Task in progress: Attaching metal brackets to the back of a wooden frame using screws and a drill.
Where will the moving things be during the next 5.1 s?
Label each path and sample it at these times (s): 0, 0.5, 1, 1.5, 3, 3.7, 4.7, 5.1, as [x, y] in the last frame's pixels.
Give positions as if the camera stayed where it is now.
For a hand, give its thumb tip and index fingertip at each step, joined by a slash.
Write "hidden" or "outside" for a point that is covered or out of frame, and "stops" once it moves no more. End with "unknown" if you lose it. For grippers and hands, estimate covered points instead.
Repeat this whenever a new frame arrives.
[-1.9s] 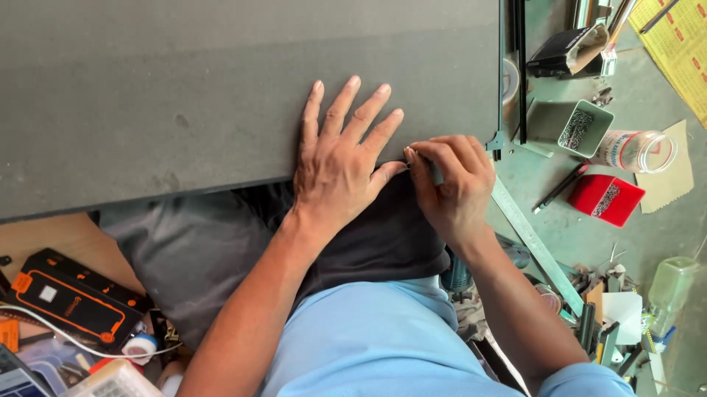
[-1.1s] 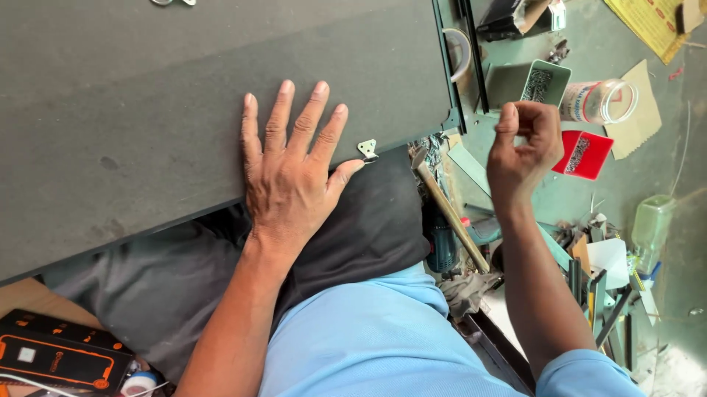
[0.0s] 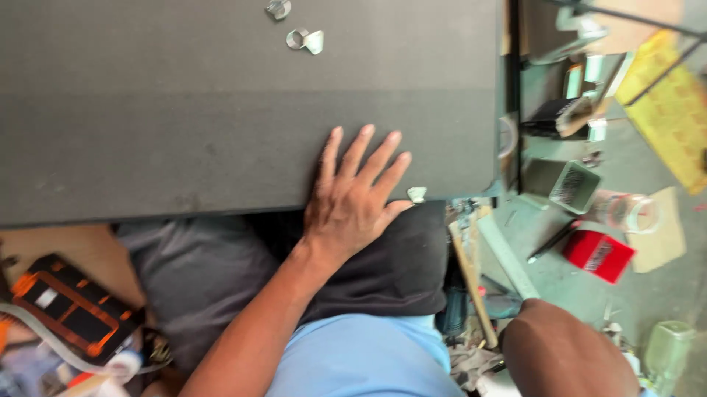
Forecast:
small metal screw: hidden hidden hidden hidden hidden [398, 196] [380, 200] [376, 202]
left hand: [407, 207]/[407, 156] [407, 213]/[407, 161] [409, 216]/[413, 165] [400, 200]/[398, 149] [406, 199]/[404, 147] stops
right hand: [678, 212]/[672, 207] [659, 187]/[676, 166] [582, 142]/[588, 126] [553, 135]/[561, 129] [533, 123]/[539, 132] [444, 171]/[444, 166] [409, 189]/[414, 181] [406, 190]/[409, 181]

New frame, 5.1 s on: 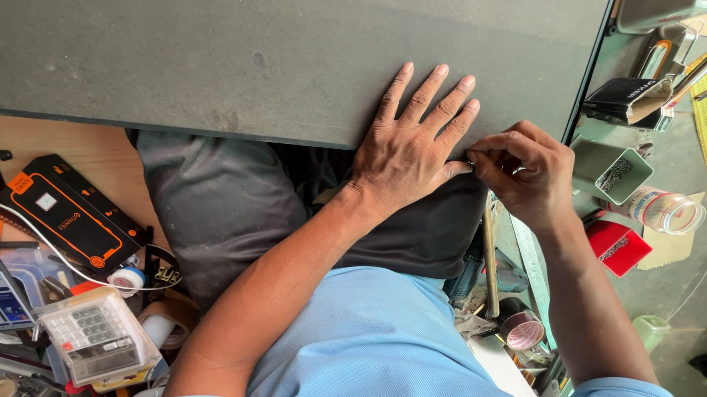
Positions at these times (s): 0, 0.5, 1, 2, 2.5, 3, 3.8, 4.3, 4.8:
wooden-handled hammer: [489, 248] [489, 248] [489, 248] [575, 205] [512, 234] [498, 241] stops
small metal screw: [470, 161] [473, 161] [486, 140] [486, 140] [486, 140] [486, 140] [470, 132] [474, 139] [478, 147]
right hand: [469, 158]/[475, 149] [476, 156]/[478, 147] [511, 167]/[516, 161] [545, 223]/[556, 202] [495, 244]/[507, 227] [521, 180]/[524, 180] [477, 138]/[492, 141] [480, 134]/[494, 137] [501, 139]/[517, 136]

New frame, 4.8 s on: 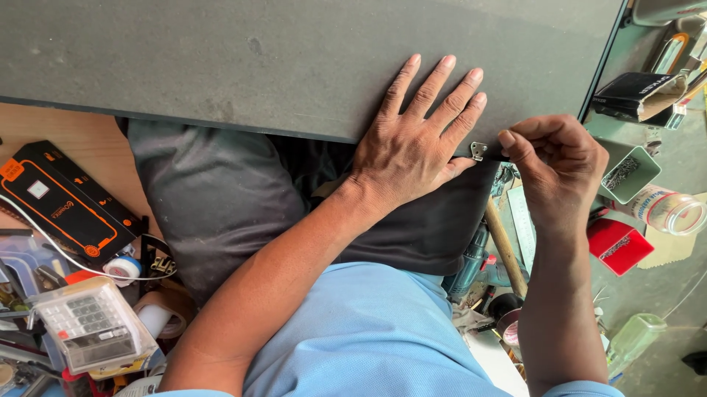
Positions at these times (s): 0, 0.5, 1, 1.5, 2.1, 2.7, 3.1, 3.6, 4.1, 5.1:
small metal screw: [489, 143] [494, 152] [490, 151] [482, 148] [472, 148] hidden hidden hidden hidden hidden
right hand: [509, 134]/[525, 132] [510, 138]/[518, 134] [510, 138]/[517, 133] [494, 142]/[499, 137] [478, 149]/[485, 141] stops

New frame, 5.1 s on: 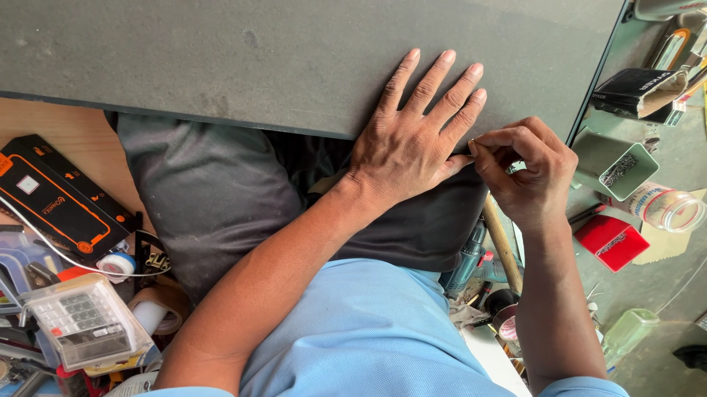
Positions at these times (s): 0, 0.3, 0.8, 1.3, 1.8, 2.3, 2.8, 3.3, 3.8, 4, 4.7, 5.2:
right hand: [477, 145]/[482, 140] [476, 145]/[482, 141] [471, 144]/[480, 144] [476, 146]/[481, 143] [470, 145]/[479, 144] [472, 147]/[476, 136] [475, 146]/[477, 139] [473, 145]/[477, 141] [469, 146]/[480, 145] [472, 151]/[484, 147] [509, 196]/[515, 197] [477, 143]/[483, 139]

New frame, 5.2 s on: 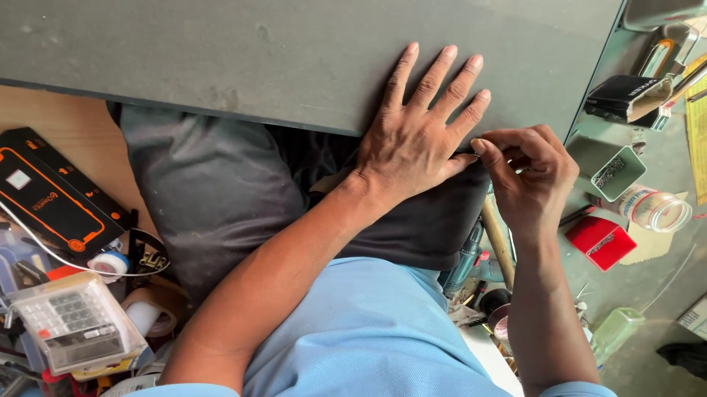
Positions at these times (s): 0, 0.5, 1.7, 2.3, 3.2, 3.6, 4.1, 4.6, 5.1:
wooden-handled hammer: [497, 237] [497, 237] [497, 237] [497, 237] [497, 237] [497, 237] [497, 237] [505, 205] [534, 198]
triangular metal bracket: [476, 150] [479, 150] [477, 147] [480, 154] [485, 165] [484, 165] [490, 146] stops
left hand: [475, 160]/[485, 94] [470, 159]/[486, 94] [468, 162]/[482, 99] [468, 166]/[501, 101] [456, 180]/[483, 117] [459, 178]/[484, 115] [469, 161]/[485, 98] [471, 159]/[486, 95] [471, 156]/[489, 92]
right hand: [482, 141]/[488, 137] [482, 139]/[487, 136] [550, 162]/[549, 172] [484, 168]/[489, 149] [472, 178]/[485, 164] [476, 177]/[488, 159] [547, 175]/[553, 172] [491, 221]/[506, 204] [533, 223]/[543, 210]

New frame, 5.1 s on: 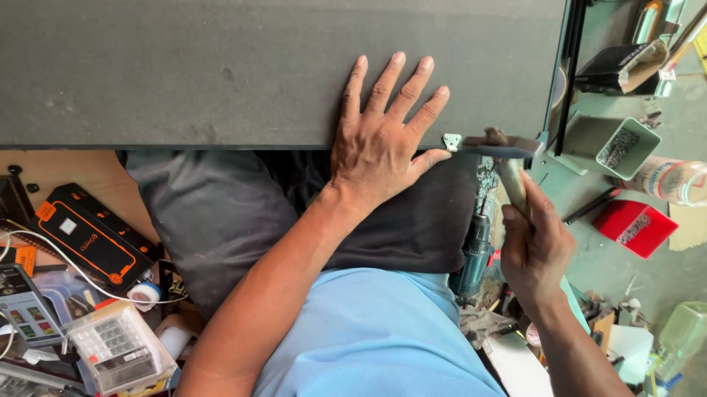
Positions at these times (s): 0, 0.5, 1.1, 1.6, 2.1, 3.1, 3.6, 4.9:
wooden-handled hammer: [515, 190] [540, 200] [539, 219] [524, 238] stops
blue cordless drill: [475, 256] [475, 256] [475, 256] [468, 264] [621, 254] [547, 187] [554, 190] [507, 256]
triangular metal bracket: [452, 141] [452, 141] [452, 141] [452, 150] [452, 153] [457, 155] stops
left hand: [448, 156]/[450, 91] [449, 158]/[449, 96] [451, 165]/[450, 100] [449, 162]/[453, 125] [448, 151]/[448, 140] [438, 137]/[440, 147] [432, 136]/[459, 113] [438, 167]/[457, 121]
right hand: [520, 215]/[526, 201] [560, 220]/[564, 206] [543, 237]/[567, 220] [486, 290]/[500, 235] [590, 253]/[591, 249] [589, 233]/[594, 213] [589, 239]/[589, 205] [513, 274]/[520, 267]

